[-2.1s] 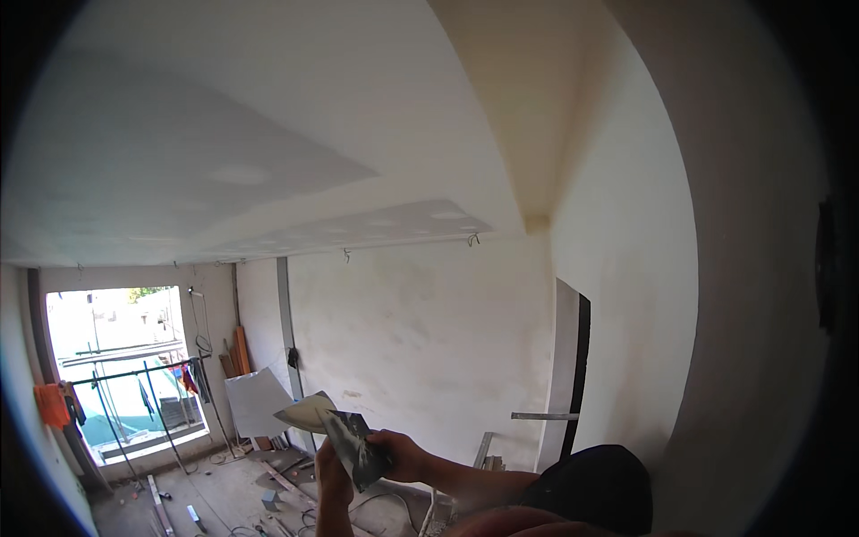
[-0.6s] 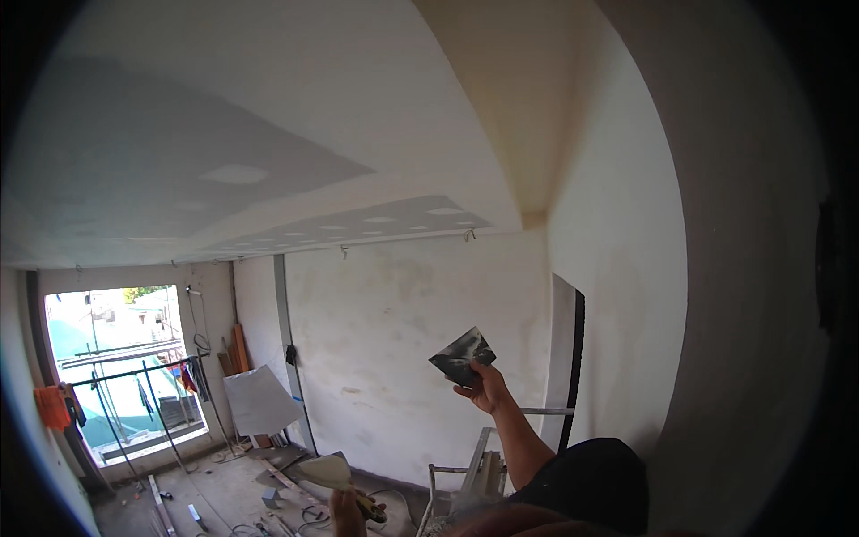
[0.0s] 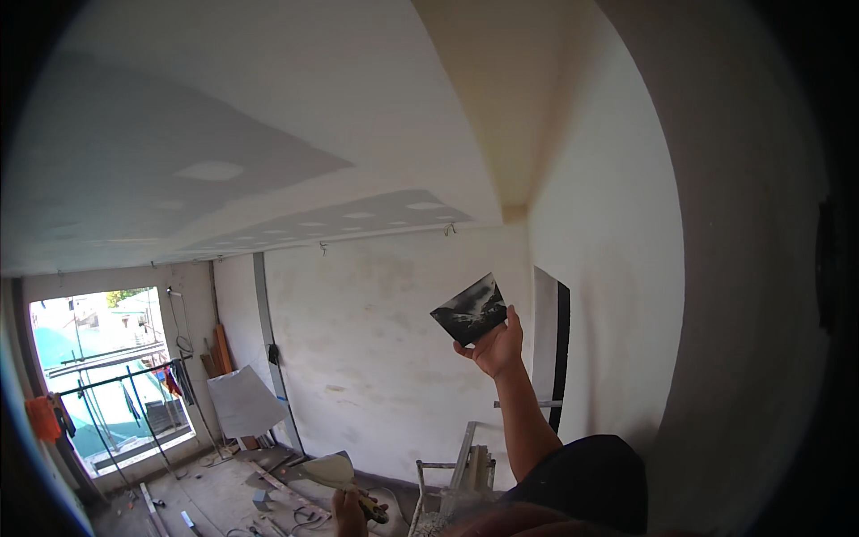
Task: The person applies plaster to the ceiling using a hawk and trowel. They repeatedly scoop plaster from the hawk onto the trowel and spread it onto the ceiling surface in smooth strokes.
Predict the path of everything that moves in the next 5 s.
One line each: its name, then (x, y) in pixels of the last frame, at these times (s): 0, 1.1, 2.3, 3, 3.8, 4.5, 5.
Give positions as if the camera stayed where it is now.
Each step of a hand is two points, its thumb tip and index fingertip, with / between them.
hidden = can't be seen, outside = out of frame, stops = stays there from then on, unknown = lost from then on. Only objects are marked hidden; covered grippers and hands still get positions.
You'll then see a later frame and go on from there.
wide putty knife with yellow-black handle: (333, 474) (334, 479) (374, 466) (390, 458) (400, 448) (405, 444) (407, 442)
dark rectangular plastering blade: (470, 310) (519, 258) outside outside outside hidden hidden
left hand: (353, 485)/(362, 492) (350, 496)/(360, 494) (391, 480)/(400, 488) (406, 469)/(416, 474) (416, 460)/(426, 467) (420, 455)/(430, 465) (422, 453)/(432, 464)
right hand: (511, 306)/(477, 301) (528, 320)/(534, 241) outside outside outside outside outside

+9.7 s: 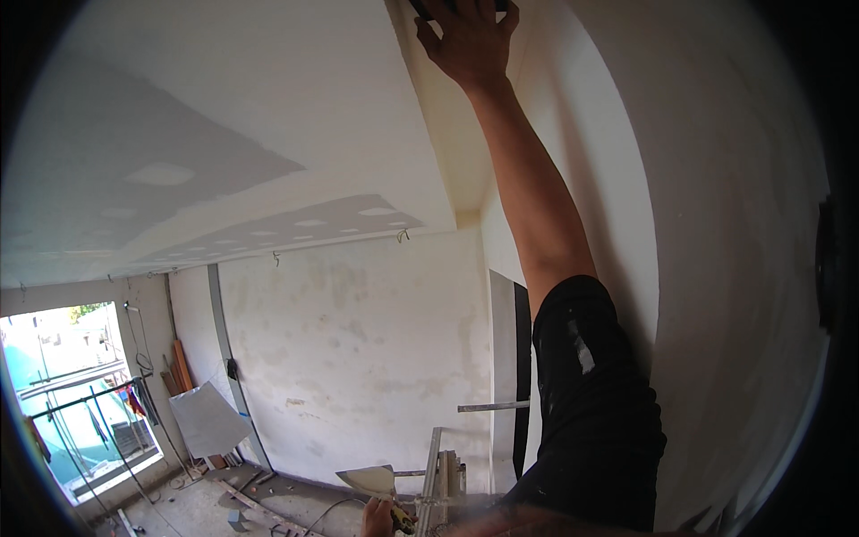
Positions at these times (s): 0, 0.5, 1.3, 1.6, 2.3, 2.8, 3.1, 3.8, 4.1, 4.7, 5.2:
dark rectangular plastering blade: (460, 7) (461, 11) outside outside (461, 1) (460, 7) (458, 10) (459, 25) (464, 42) (507, 55) outside
right hand: (425, 19)/outside (433, 35)/(437, 5) outside outside (420, 4)/outside (427, 18)/outside (428, 25)/outside (436, 49)/(441, 17) (443, 76)/(444, 41) (488, 94)/(508, 49) outside

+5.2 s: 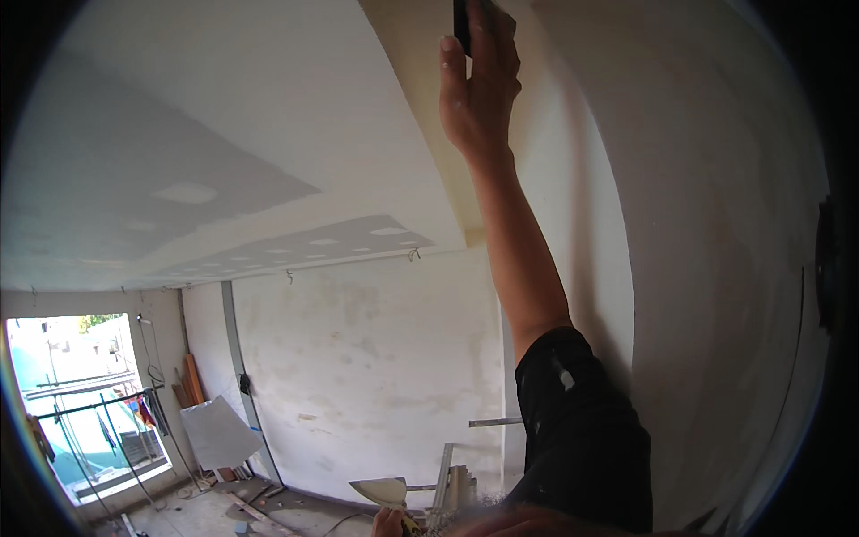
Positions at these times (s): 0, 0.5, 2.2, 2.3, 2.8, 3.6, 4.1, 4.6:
wide putty knife with yellow-black handle: (383, 494) (378, 503) (402, 435) (405, 432) (446, 422) (483, 437) (486, 455) (469, 519)
dark rectangular plastering blade: (463, 24) (525, 179) (498, 449) (498, 452) (491, 460) (497, 419) (479, 396) (366, 457)
left hand: (397, 502)/(411, 515) (396, 516)/(408, 525) (400, 452)/(405, 452) (403, 448)/(408, 448) (441, 435)/(447, 434) (458, 442)/(464, 445) (470, 451)/(478, 461) (458, 500)/(460, 514)
right hand: (448, 41)/(477, 6) (545, 226)/(537, 171) (532, 441)/(500, 451) (531, 445)/(499, 456) (511, 455)/(499, 461) (510, 414)/(506, 407) (454, 397)/(476, 373) (307, 432)/(360, 439)

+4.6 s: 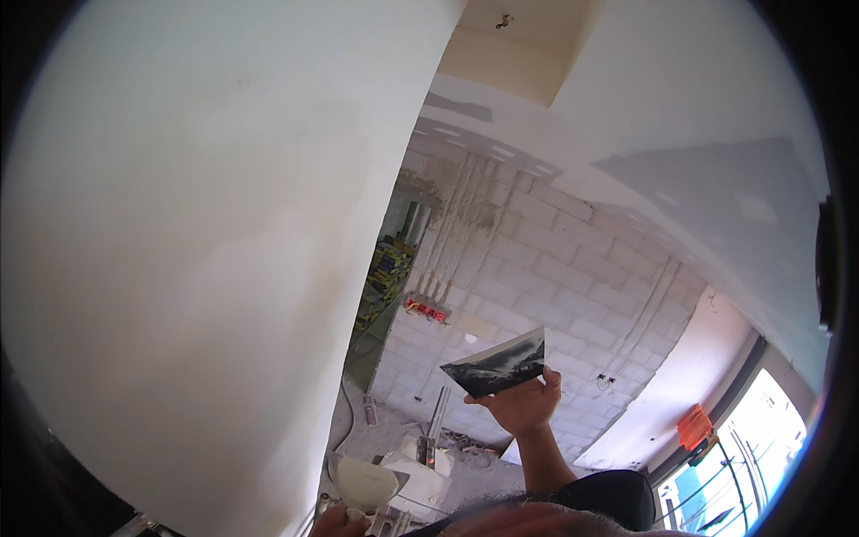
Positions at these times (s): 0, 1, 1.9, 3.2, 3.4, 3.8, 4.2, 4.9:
wide putty knife with yellow-black handle: (364, 485) (411, 436) (402, 416) (394, 408) (390, 409) (387, 407) (380, 383) (375, 400)
dark rectangular plastering blade: (501, 365) (504, 367) (504, 378) (498, 386) (489, 385) (486, 382) (490, 382) (494, 410)
left hand: (362, 521)/(363, 511) (407, 459)/(409, 455) (399, 444)/(404, 440) (388, 435)/(394, 434) (388, 438)/(393, 436) (389, 438)/(393, 433) (380, 411)/(384, 407) (375, 425)/(379, 423)
right hand: (551, 367)/(510, 348) (544, 374)/(511, 355) (539, 387)/(511, 370) (531, 396)/(505, 379) (523, 396)/(497, 379) (518, 394)/(491, 377) (522, 392)/(497, 375) (514, 417)/(499, 406)

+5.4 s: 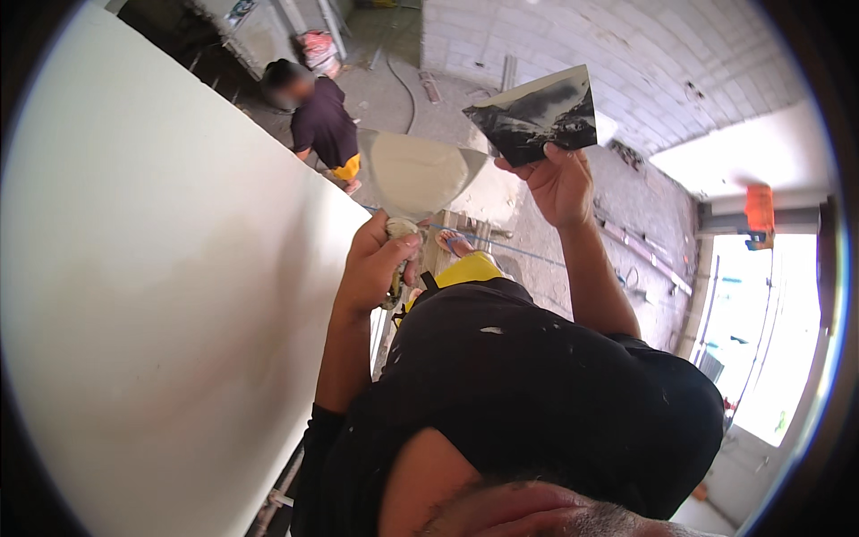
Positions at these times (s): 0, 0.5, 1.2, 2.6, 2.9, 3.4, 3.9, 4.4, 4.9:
wide putty knife with yellow-black handle: (416, 183) (425, 104) (453, 87) (411, 92) (409, 94) (392, 94) (385, 97) (399, 100) (400, 106)
dark rectangular plastering blade: (537, 117) (504, 61) (473, 68) (442, 84) (442, 82) (451, 68) (471, 44) (476, 78) (471, 82)
left hand: (410, 237)/(423, 219) (432, 156)/(440, 141) (467, 133)/(461, 122) (443, 139)/(434, 128) (440, 139)/(431, 127) (418, 144)/(404, 123) (408, 145)/(407, 127) (416, 145)/(418, 133) (419, 147)/(420, 134)
right hand: (552, 146)/(534, 121) (511, 89)/(500, 76) (505, 86)/(482, 64) (457, 93)/(447, 90) (460, 90)/(449, 88) (466, 74)/(452, 70) (484, 55)/(477, 44) (488, 86)/(478, 78) (483, 90)/(472, 83)

